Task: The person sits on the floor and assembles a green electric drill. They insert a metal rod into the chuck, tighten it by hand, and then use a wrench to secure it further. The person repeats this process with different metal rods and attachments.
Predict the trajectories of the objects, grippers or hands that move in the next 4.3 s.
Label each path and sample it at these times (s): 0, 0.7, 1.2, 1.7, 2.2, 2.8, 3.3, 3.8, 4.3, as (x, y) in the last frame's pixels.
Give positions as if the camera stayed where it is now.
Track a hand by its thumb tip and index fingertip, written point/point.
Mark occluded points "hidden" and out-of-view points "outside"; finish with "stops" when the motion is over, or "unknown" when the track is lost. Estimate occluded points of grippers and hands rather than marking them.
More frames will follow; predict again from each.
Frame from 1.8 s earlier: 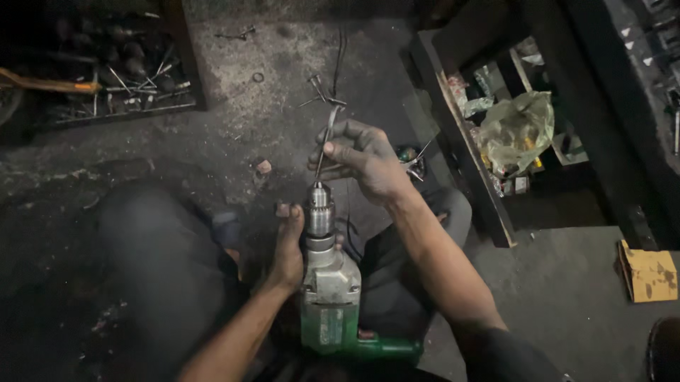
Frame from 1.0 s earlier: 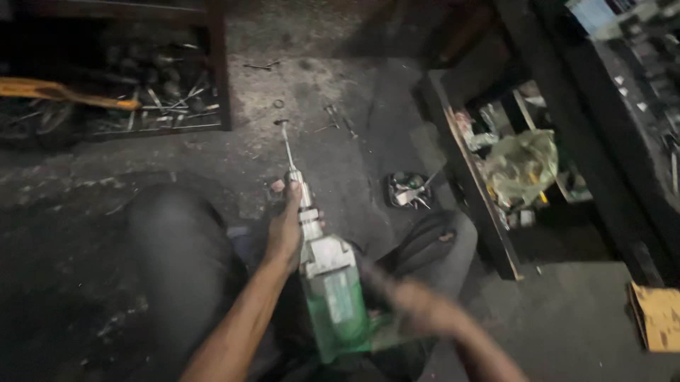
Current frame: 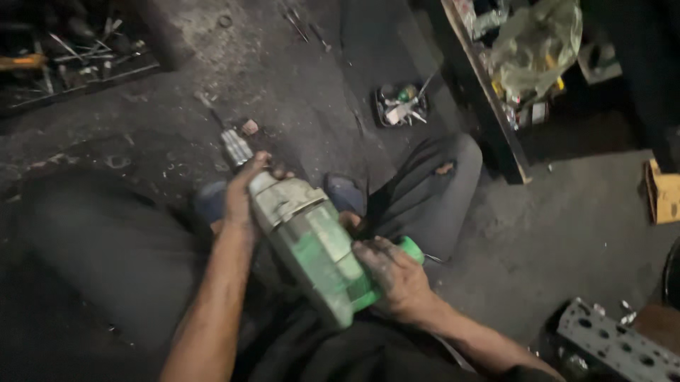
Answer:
green electric drill: (303, 228) (298, 236) (305, 242) (325, 249) (316, 250) (318, 245) stops
metal valve rod: (214, 112) (227, 95) (250, 95) (301, 96) (301, 88) (308, 87) (315, 90) (315, 99) (313, 98)
small grey abrasive ring: hidden hidden hidden (298, 54) hidden hidden hidden (328, 78) (328, 80)
left hand: (261, 152)/(269, 155) (274, 188)/(285, 180) (290, 188)/(297, 188) (317, 197)/(327, 193) (314, 195)/(325, 193) (314, 191)/(328, 193) (318, 189)/(332, 190) (323, 191)/(331, 196) (313, 189)/(326, 190)
right hand: (362, 283)/(357, 245) (296, 145)/(291, 138) (298, 148)/(298, 138) (316, 53)/(294, 56) (329, 59)/(293, 56) (337, 55)/(305, 35) (335, 62)/(320, 41) (329, 79)/(317, 74) (325, 83)/(317, 75)

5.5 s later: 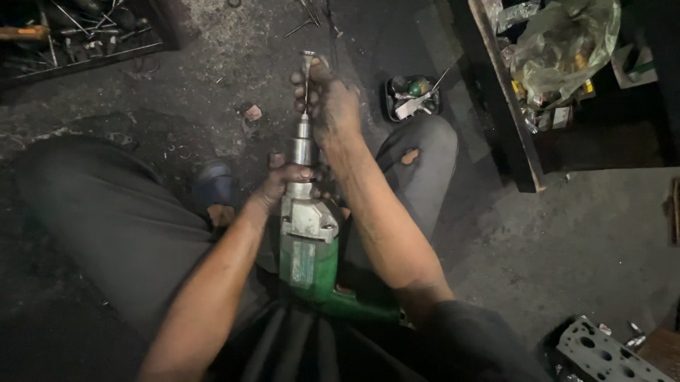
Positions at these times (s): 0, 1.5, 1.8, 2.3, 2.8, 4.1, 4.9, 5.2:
metal valve rod: (306, 84) (306, 88) (312, 87) (326, 88) (327, 89) (327, 88) (317, 85) (316, 87)
small grey abrasive ring: (318, 66) (300, 82) (303, 70) hidden hidden (318, 75) (329, 75) (321, 68)
left hand: (305, 172)/(321, 166) (312, 175)/(320, 181) (315, 178)/(325, 182) (321, 180)/(333, 185) (319, 179)/(332, 182) (320, 182)/(334, 187) (321, 178)/(328, 182) (321, 180)/(331, 181)
right hand: (316, 64)/(309, 62) (311, 80)/(294, 72) (289, 76)/(293, 76) (309, 68)/(315, 72) (313, 70)/(310, 66) (303, 81)/(308, 73) (323, 85)/(315, 63) (319, 75)/(302, 60)

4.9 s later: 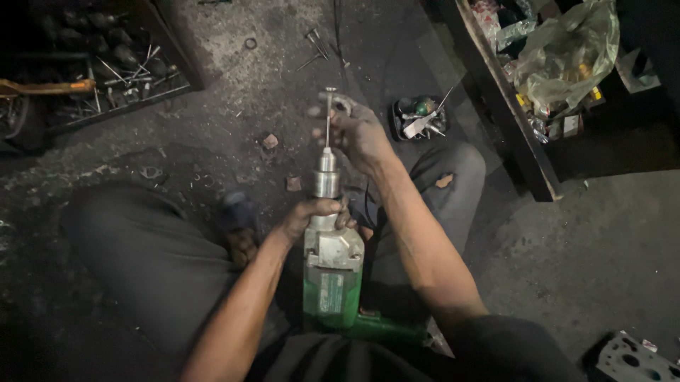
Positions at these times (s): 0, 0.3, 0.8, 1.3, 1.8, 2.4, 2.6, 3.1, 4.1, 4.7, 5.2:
metal valve rod: (328, 118) (328, 120) (334, 120) (343, 121) (354, 122) stops
small grey abrasive ring: (340, 107) (332, 103) (324, 105) (335, 106) (347, 107) stops
left hand: (335, 205)/(342, 209) (335, 208)/(345, 207) (337, 210)/(346, 211) (340, 213)/(350, 214) (347, 214)/(357, 216) (347, 215)/(360, 213) (346, 218)/(360, 214) (345, 218)/(357, 214) stops
right hand: (335, 117)/(326, 97) (331, 110)/(314, 96) (307, 114)/(313, 109) (321, 113)/(322, 107) (329, 117)/(333, 108) (335, 114)/(336, 105) (335, 115)/(338, 104) (334, 115)/(336, 105) (334, 117)/(335, 108) stops

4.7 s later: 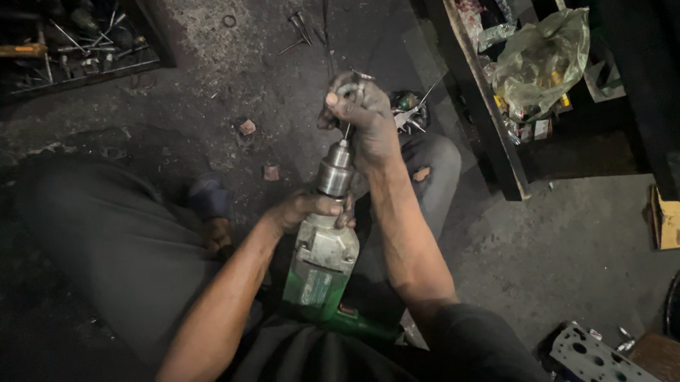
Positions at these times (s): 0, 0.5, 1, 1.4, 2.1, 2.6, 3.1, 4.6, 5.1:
small grey abrasive ring: (348, 92) (347, 92) (343, 93) (344, 90) (346, 93) (345, 103) (344, 99) (349, 102) (348, 109)
left hand: (335, 209)/(351, 204) (334, 209)/(349, 207) (333, 210)/(348, 206) (334, 209)/(350, 206) (333, 210)/(350, 205) (334, 212)/(350, 208) (332, 216)/(348, 215) (328, 225)/(349, 217) (328, 226)/(348, 219)
right hand: (330, 98)/(333, 92) (330, 97)/(329, 91) (325, 99)/(329, 91) (323, 101)/(328, 94) (324, 107)/(328, 100) (324, 110)/(330, 103) (322, 116)/(326, 107) (326, 120)/(330, 107) (327, 123)/(329, 112)

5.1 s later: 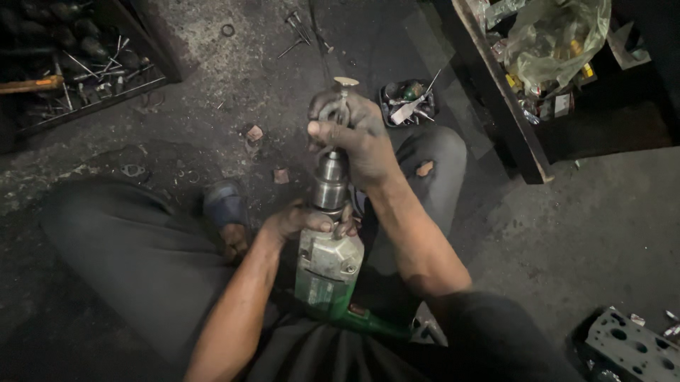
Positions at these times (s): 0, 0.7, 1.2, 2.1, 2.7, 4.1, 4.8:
right hand: (312, 127)/(314, 115) (306, 138)/(309, 122) (309, 134)/(312, 119) (307, 138)/(311, 121) (308, 139)/(312, 124) (314, 134)/(315, 121) (305, 144)/(309, 130)

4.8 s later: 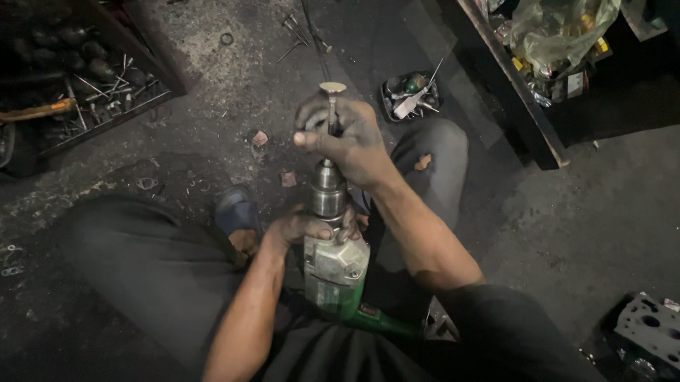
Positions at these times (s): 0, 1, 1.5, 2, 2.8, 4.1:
green electric drill: (336, 273) (332, 261) (315, 270) (322, 240) (320, 233) (326, 234)
metal valve rod: (331, 120) (320, 112) (283, 125) (294, 123) (284, 133) (289, 135)
small grey abrasive ring: (321, 118) hidden hidden hidden (308, 107) (308, 107)
left hand: (326, 236)/(352, 222) (339, 208)/(349, 203) (308, 218)/(320, 218) (315, 202)/(325, 204) stops
right hand: (298, 145)/(302, 130) (311, 101)/(310, 87) (316, 110)/(300, 115) (354, 148)/(354, 143) (417, 123)/(417, 113) (423, 135)/(418, 125)

